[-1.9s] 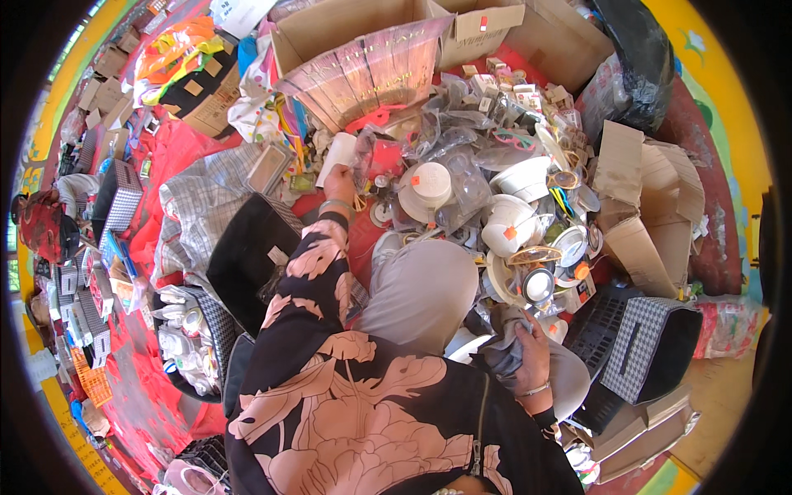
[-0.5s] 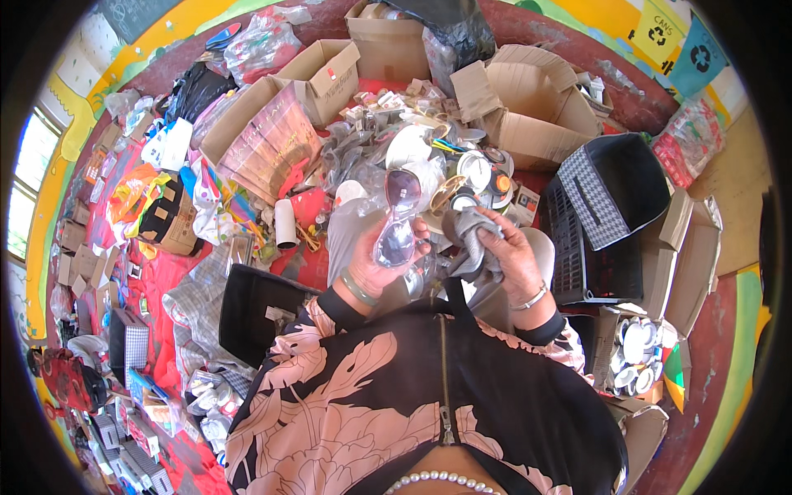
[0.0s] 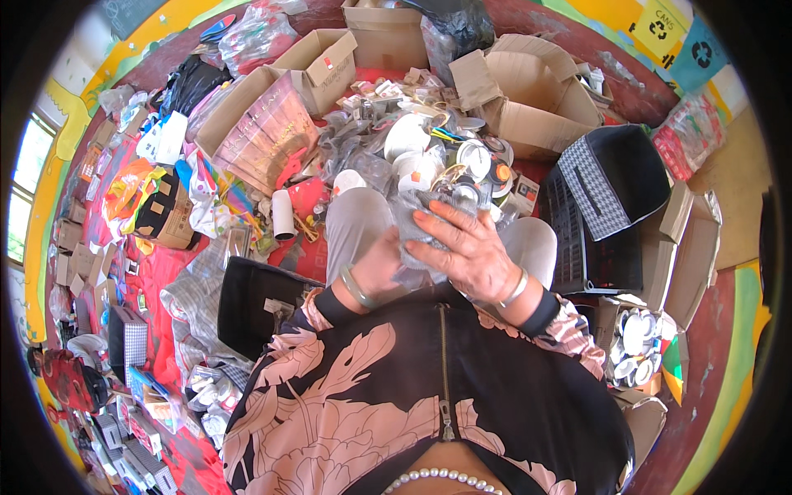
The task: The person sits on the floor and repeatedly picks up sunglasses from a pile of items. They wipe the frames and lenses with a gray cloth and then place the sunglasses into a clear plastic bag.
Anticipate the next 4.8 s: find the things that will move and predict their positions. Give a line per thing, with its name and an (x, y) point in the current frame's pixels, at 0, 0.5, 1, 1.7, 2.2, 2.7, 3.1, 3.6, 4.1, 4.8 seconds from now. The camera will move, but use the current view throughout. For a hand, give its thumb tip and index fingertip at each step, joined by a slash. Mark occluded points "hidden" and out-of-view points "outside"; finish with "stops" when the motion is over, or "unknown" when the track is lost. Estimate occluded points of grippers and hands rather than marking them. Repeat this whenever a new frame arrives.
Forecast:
gray cloth: (421, 229) (496, 171) (411, 224) (467, 213) (551, 175) (494, 173) (474, 182) (501, 185) (473, 196) (458, 203)
dark red sunglasses in a plastic sleeve: (405, 217) (411, 227) (427, 179) (409, 227) (407, 203) (420, 167) (468, 207) (461, 211) (461, 201) (412, 198)
left hand: (424, 245)/(435, 223) (398, 224)/(427, 228) (415, 227)/(431, 208) (401, 215)/(417, 215) (386, 200)/(402, 193) (431, 202)/(418, 173) (471, 250)/(467, 212) (461, 232)/(468, 216) (459, 236)/(451, 187) (404, 197)/(409, 188)
right hand: (450, 257)/(420, 244) (513, 153)/(514, 136) (431, 232)/(403, 208) (514, 187)/(502, 189) (647, 171)/(610, 130) (516, 167)/(485, 146) (482, 170)/(480, 165) (531, 167)/(500, 156) (466, 194)/(465, 179) (482, 175)/(469, 180)

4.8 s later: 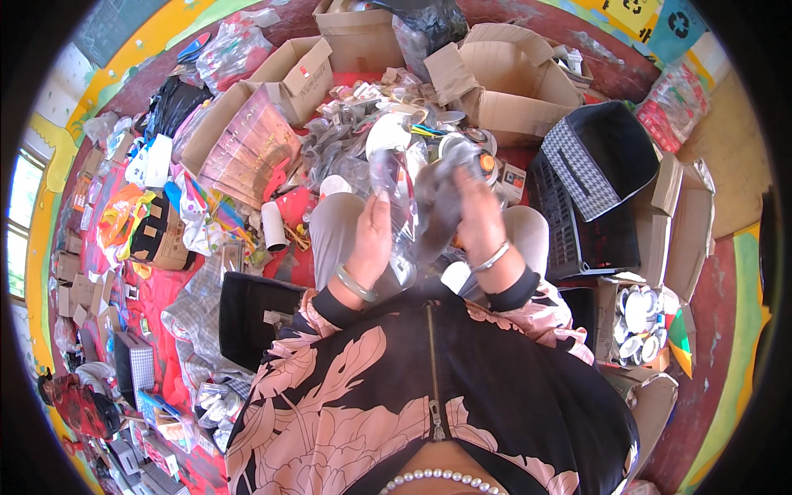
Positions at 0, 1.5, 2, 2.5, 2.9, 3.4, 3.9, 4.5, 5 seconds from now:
gray cloth: (439, 198) (452, 183) (453, 200) (441, 205) (417, 190) (360, 237) (479, 210) (463, 199) (464, 209)
dark red sunglasses in a plastic sleeve: (394, 198) (426, 221) (422, 226) (408, 236) (389, 207) (330, 187) (246, 315) (325, 340) (336, 342)
left hand: (385, 198)/(390, 188) (415, 216)/(431, 216) (407, 211)/(424, 201) (405, 202)/(414, 197) (366, 194)/(391, 185) (324, 187)/(339, 183) (230, 313)/(236, 307) (314, 345)/(315, 344) (338, 361)/(341, 358)
right hand: (461, 168)/(449, 174) (431, 202)/(428, 191) (448, 190)/(439, 185) (442, 186)/(441, 192) (414, 209)/(407, 194) (395, 280)/(369, 263) (495, 163)/(491, 158) (471, 153)/(468, 155) (473, 164)/(469, 167)

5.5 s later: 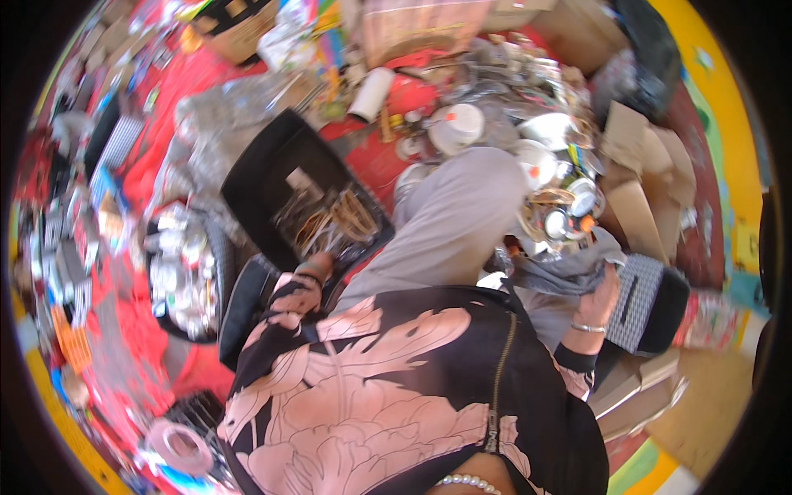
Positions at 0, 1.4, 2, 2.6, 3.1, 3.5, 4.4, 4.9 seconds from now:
gray cloth: (567, 264) (619, 290) (625, 310) (613, 303) (584, 282) (576, 304) (585, 297) (605, 311)
yellow-framed sunglasses: (551, 198) (544, 194) (601, 205) (608, 218) (615, 230) (621, 243) (619, 245) (634, 258)
left hand: (333, 265)/(335, 260) (538, 197)/(540, 184) (600, 192)/(605, 194) (593, 292)/(631, 274) (597, 286)/(613, 271) (617, 238)/(627, 236) (612, 246)/(623, 239) (621, 258)/(630, 252)
right hand: (610, 254)/(605, 246) (627, 322)/(625, 290) (629, 335)/(631, 312) (615, 277)/(618, 268) (586, 268)/(600, 259) (580, 278)/(606, 257) (588, 270)/(623, 247) (594, 291)/(625, 272)

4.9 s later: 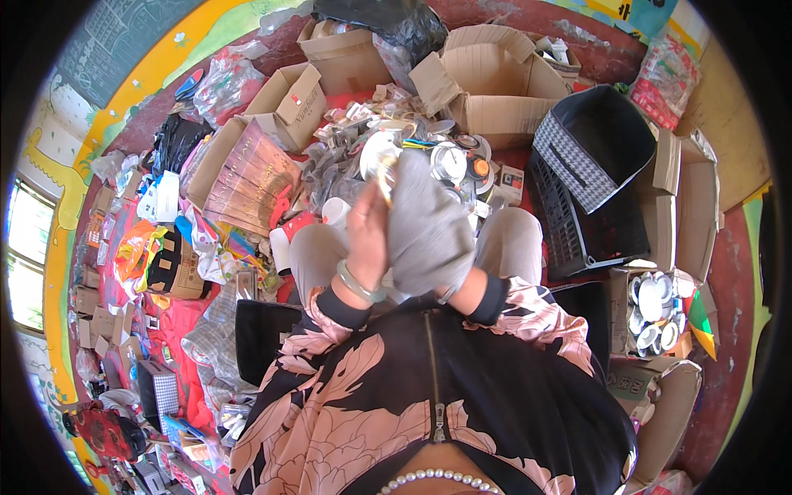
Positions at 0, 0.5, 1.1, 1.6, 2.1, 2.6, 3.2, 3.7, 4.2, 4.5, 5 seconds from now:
gray cloth: (428, 229) (424, 224) (453, 206) (418, 232) (453, 220) (452, 234) (440, 221) (448, 249) (446, 250) (440, 249) (439, 250)
yellow-framed sunglasses: (386, 181) (379, 181) (364, 205) (359, 180) (367, 190) (413, 181) (392, 180) (273, 205) (288, 361) (316, 357) (318, 361)
left hand: (383, 193)/(393, 178) (378, 197)/(386, 177) (352, 191)/(365, 184) (361, 182)/(378, 168) (347, 176)/(353, 159) (372, 185)/(387, 173) (383, 186)/(404, 173) (260, 208)/(275, 198) (291, 363)/(288, 368) (324, 366)/(317, 367) (342, 369)/(340, 367)
right hand: (395, 233)/(395, 195) (389, 215)/(386, 173) (414, 182)/(415, 170) (390, 222)/(383, 196) (417, 195)/(422, 186) (415, 205)/(410, 199) (408, 201)/(407, 186) (407, 225)/(405, 217) (408, 215)/(416, 235) (403, 220)/(412, 238) (397, 231)/(411, 235)

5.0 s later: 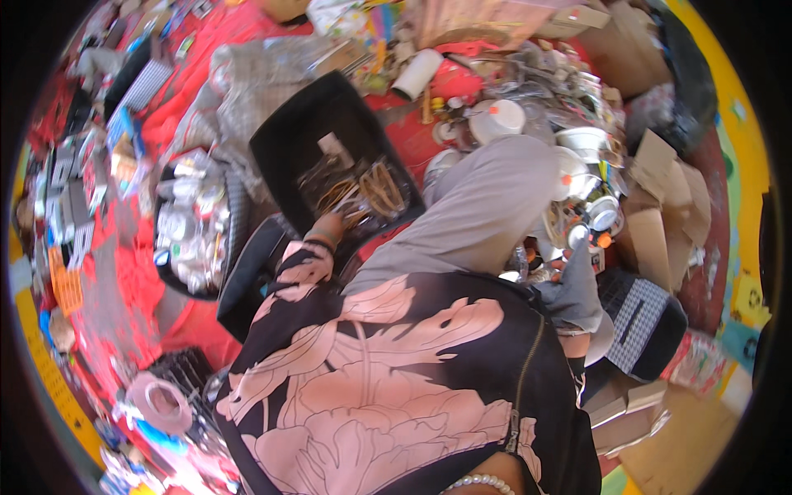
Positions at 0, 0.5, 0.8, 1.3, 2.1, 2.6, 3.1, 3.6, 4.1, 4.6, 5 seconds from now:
gray cloth: (572, 291) (615, 305) (622, 297) (624, 295) (627, 297) (618, 319) (636, 332) (632, 345) (652, 360) (629, 338) (624, 336)
round white sunglasses in a clear zip bag: hidden (534, 133) (534, 133) (516, 123) (640, 169) (681, 292) (669, 306) (682, 315) (681, 291) (680, 326) (661, 286)
left hand: (346, 221)/(344, 216) (375, 123)/(370, 116) (563, 88)/(554, 82) (507, 129)/(505, 132) (614, 194)/(621, 170) (642, 296)/(647, 292) (634, 311)/(636, 302) (647, 307)/(649, 305) (663, 257)/(671, 267) (622, 334)/(658, 330) (652, 283)/(639, 282)
right hand: (574, 243)/(565, 247) (641, 278)/(630, 266) (637, 287)/(636, 269) (633, 278)/(635, 267) (624, 282)/(630, 273) (613, 293)/(645, 287) (639, 301)/(671, 302) (632, 316)/(667, 314) (665, 332)/(684, 325) (636, 319)/(653, 296) (634, 311)/(652, 307)

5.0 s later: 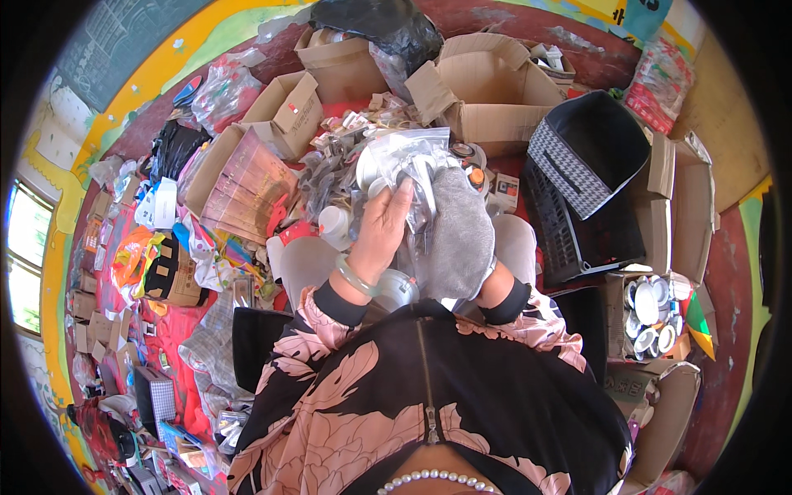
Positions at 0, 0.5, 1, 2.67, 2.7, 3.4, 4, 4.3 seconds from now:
gray cloth: (455, 235) (449, 246) (460, 232) (381, 226) (380, 232) (420, 177) (409, 249) (437, 223)
round white sunglasses in a clear zip bag: (411, 179) (386, 179) (359, 178) (336, 175) (331, 175) (384, 260) (396, 213) (380, 245)
left hand: (406, 189)/(414, 199) (363, 180)/(394, 167) (329, 176)/(373, 156) (306, 190)/(356, 166) (302, 189)/(353, 164) (396, 229)/(406, 206) (404, 255)/(416, 243) (374, 248)/(393, 229)
right hand: (428, 218)/(433, 193) (419, 232)/(418, 204) (425, 216)/(427, 190) (380, 257)/(364, 213) (381, 262)/(363, 220) (401, 219)/(398, 159) (400, 223)/(422, 213) (439, 182)/(456, 189)

